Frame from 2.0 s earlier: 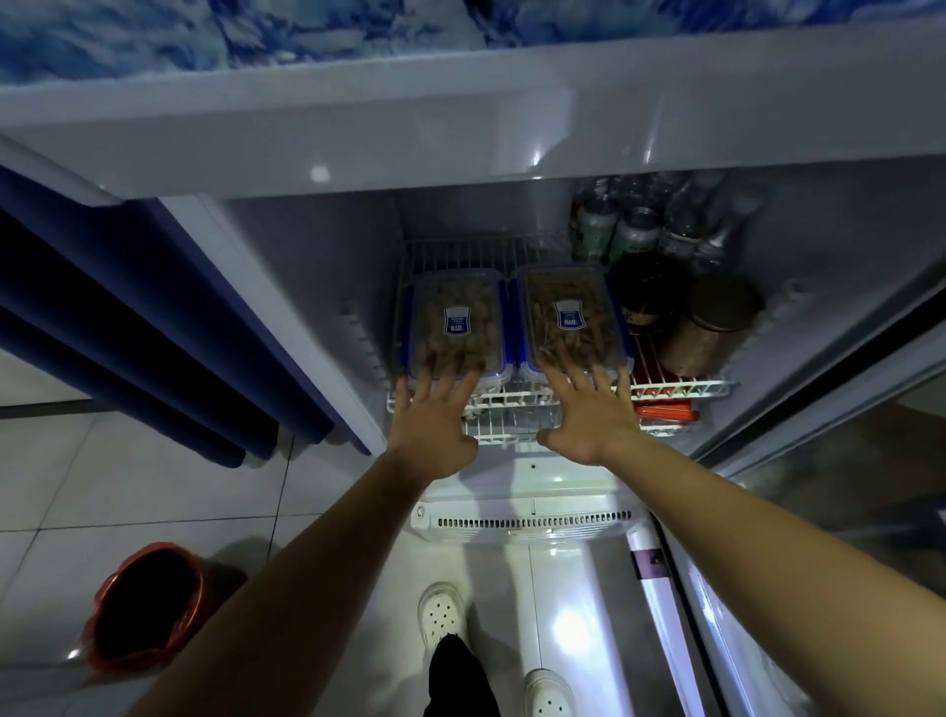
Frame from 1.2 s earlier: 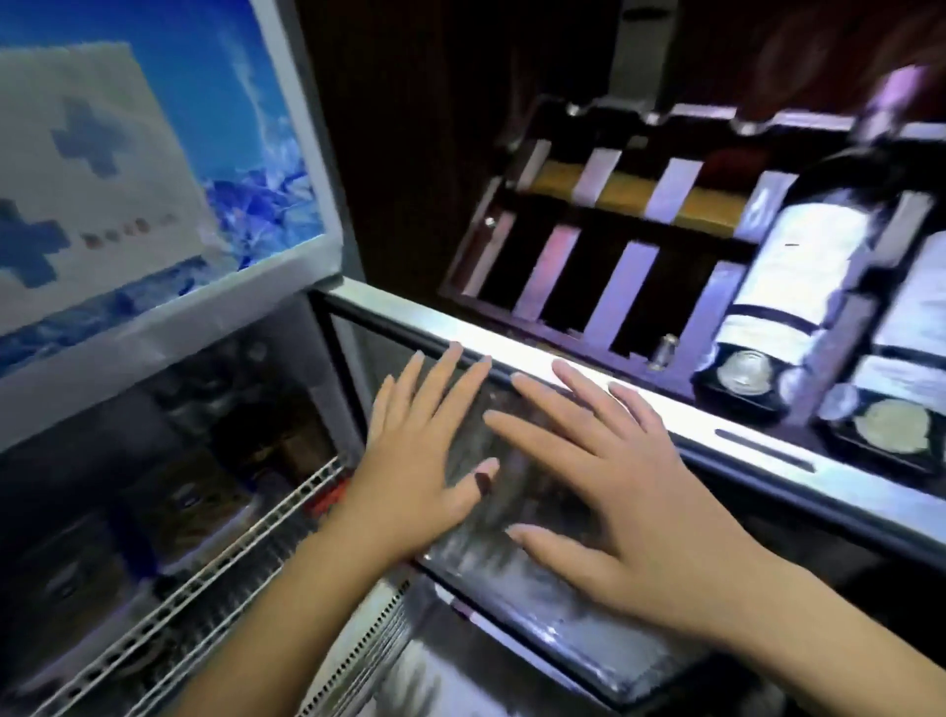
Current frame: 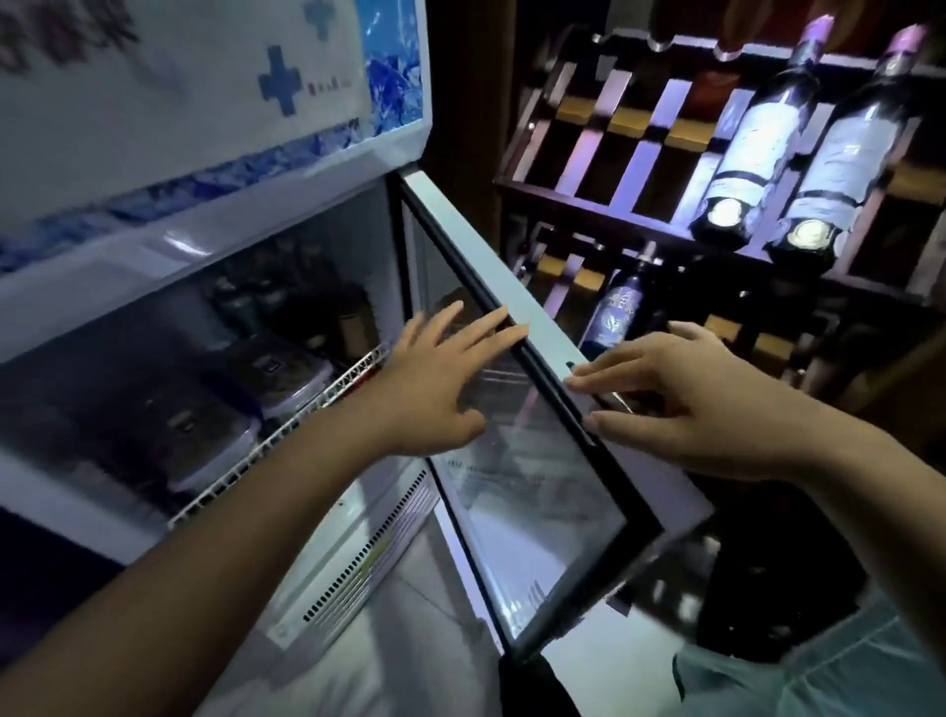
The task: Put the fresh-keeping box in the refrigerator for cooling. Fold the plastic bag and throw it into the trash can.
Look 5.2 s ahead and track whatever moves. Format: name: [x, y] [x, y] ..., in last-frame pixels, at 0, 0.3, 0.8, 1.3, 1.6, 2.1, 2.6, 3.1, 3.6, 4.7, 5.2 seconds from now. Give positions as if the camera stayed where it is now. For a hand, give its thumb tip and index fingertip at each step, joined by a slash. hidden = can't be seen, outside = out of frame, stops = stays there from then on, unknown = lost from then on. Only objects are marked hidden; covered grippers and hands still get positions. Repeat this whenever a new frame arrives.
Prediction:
glass refrigerator door: [517, 436] [395, 440] [271, 395] [296, 368] [307, 360] [281, 378] [281, 378] hidden hidden hidden hidden
left hand: [484, 414]/[528, 321] [335, 483]/[340, 387] [105, 542]/[51, 482] [134, 478]/outside [142, 473]/outside [219, 680]/outside unknown
right hand: [585, 411]/[562, 391] [422, 439]/[382, 424] [251, 455]/[186, 388] [256, 402]/[203, 331] [256, 408]/[198, 331] [225, 597]/[132, 559] outside unknown

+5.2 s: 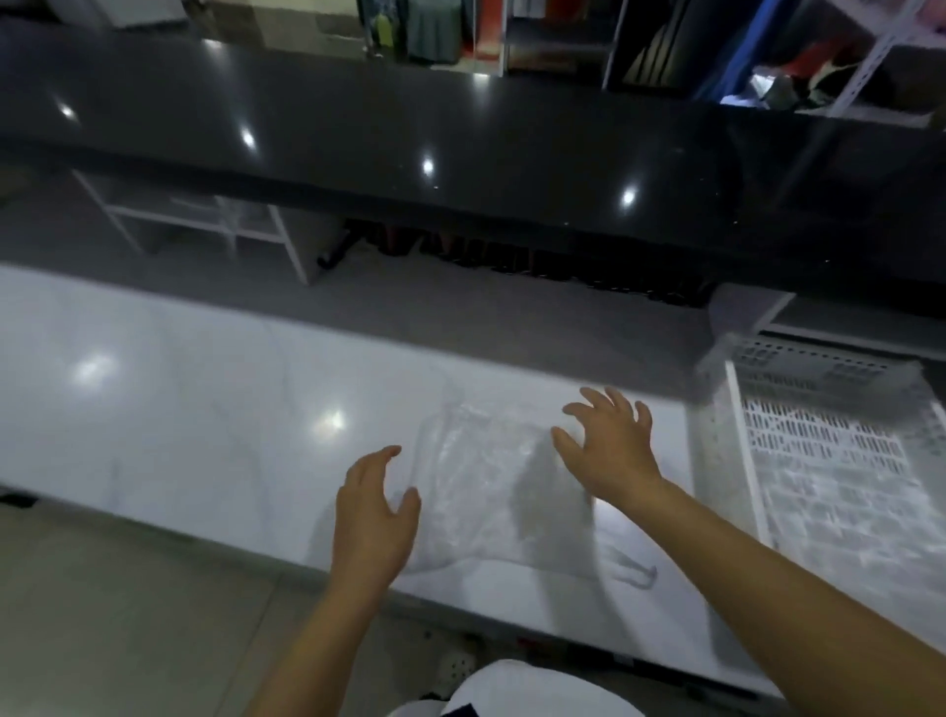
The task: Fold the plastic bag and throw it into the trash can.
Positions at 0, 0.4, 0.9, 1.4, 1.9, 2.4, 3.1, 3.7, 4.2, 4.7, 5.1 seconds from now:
clear plastic bag: [503, 488] [515, 500] [516, 502] [527, 508] [520, 543] [520, 543] [520, 543] [520, 543] [522, 526] [524, 510] [510, 504]
clear plastic bag: [850, 540] [850, 540] [850, 540] [850, 540] [850, 540] [886, 548] [837, 453] [520, 500] [520, 506] [521, 497] [505, 495]
left hand: [414, 490]/[401, 450] [496, 468]/[477, 423] [481, 451]/[472, 408] [500, 457]/[477, 408] [630, 447]/[629, 399] [819, 485]/[838, 449] [765, 387]/[796, 326] [434, 496]/[456, 471] [504, 463]/[496, 416] [497, 460]/[477, 415] [471, 470]/[454, 421]
right hand: [558, 425]/[564, 408] [511, 472]/[533, 431] [533, 469]/[557, 428] [560, 468]/[590, 432] [809, 533]/[835, 479] outside outside [631, 543]/[609, 492] [510, 473]/[522, 426] [536, 469]/[562, 429] [542, 466]/[569, 428]

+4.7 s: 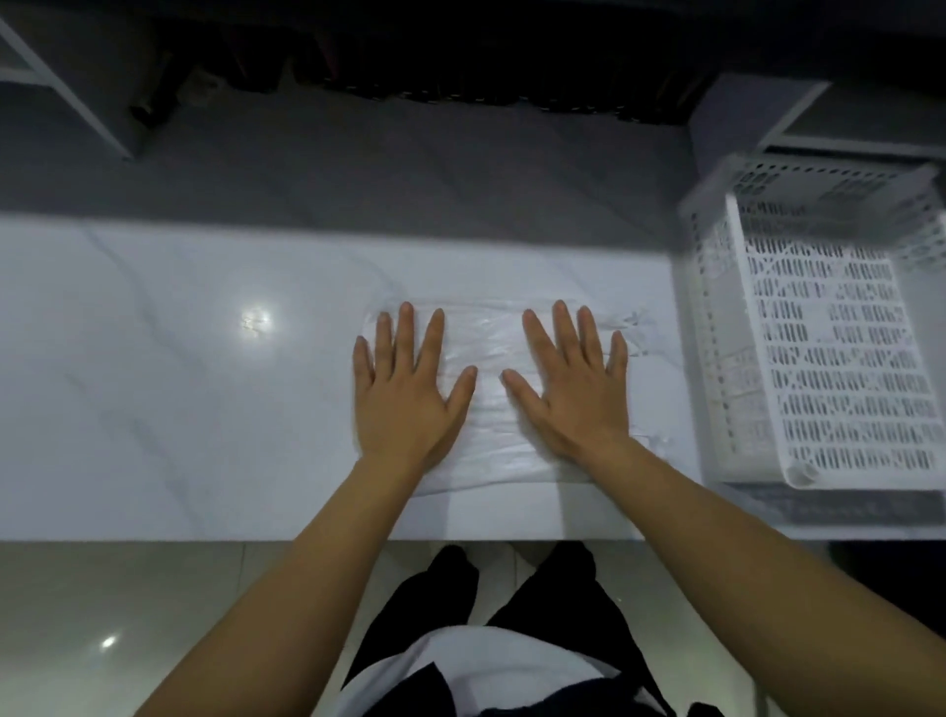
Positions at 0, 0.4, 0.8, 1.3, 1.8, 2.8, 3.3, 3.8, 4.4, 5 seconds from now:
clear plastic bag: [495, 396] [479, 394] [477, 394] [483, 388] [513, 417] [478, 399] [481, 409] [468, 404] [464, 407] [453, 406]
clear plastic bag: [495, 396] [478, 396] [474, 400] [480, 395] [509, 427] [476, 404] [484, 414] [477, 410] [471, 413] [467, 412]
left hand: [464, 368]/[428, 314] [434, 386]/[400, 327] [427, 344]/[422, 269] [417, 348]/[421, 341] [427, 507]/[429, 478] [422, 467]/[420, 442] [498, 381]/[486, 319] [431, 390]/[405, 342] [429, 391]/[397, 341] [275, 436]/[183, 441]
right hand: [512, 368]/[535, 313] [519, 364]/[543, 311] [462, 413]/[481, 342] [429, 465]/[453, 397] [501, 486]/[554, 446] [498, 431]/[495, 387] [484, 444]/[483, 378] [523, 446]/[528, 369] [512, 426]/[512, 362] [533, 430]/[527, 365]

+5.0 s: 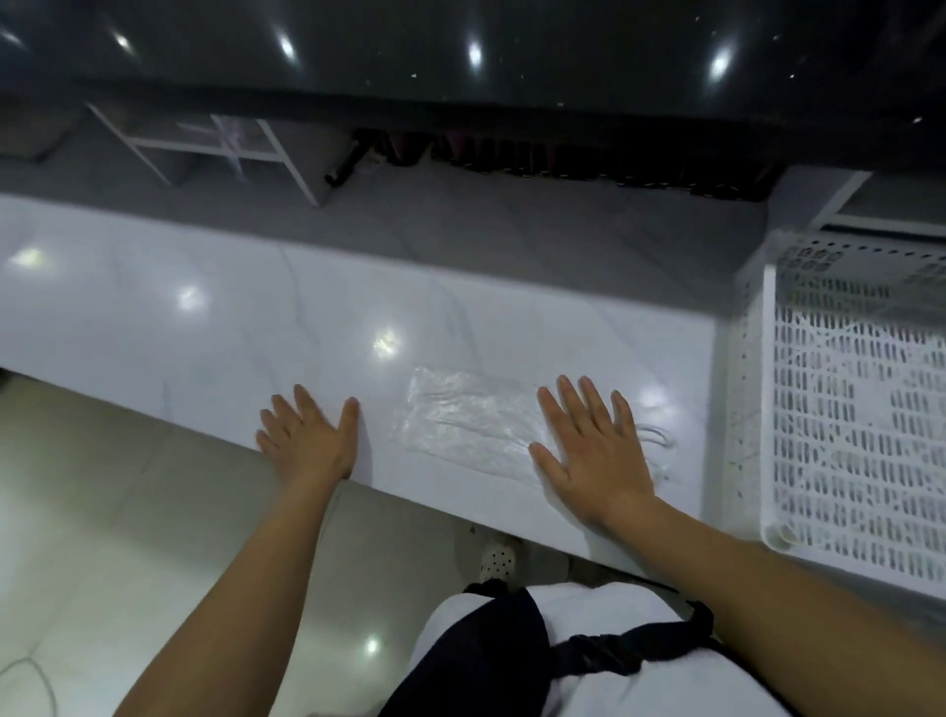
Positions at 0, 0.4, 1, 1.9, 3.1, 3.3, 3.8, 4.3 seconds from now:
clear plastic bag: [503, 426] [499, 427] [531, 424] [518, 435] [651, 679] outside outside outside
clear plastic bag: [503, 426] [499, 427] [531, 424] [518, 435] [651, 679] outside outside outside
left hand: [350, 400]/[295, 391] [443, 412]/[399, 369] [531, 414]/[521, 383] [483, 422]/[499, 411] [627, 622]/[635, 635] outside outside outside
right hand: [538, 441]/[549, 388] [525, 464]/[511, 413] [547, 386]/[554, 339] [520, 438]/[546, 372] [682, 716]/[675, 661] outside outside outside

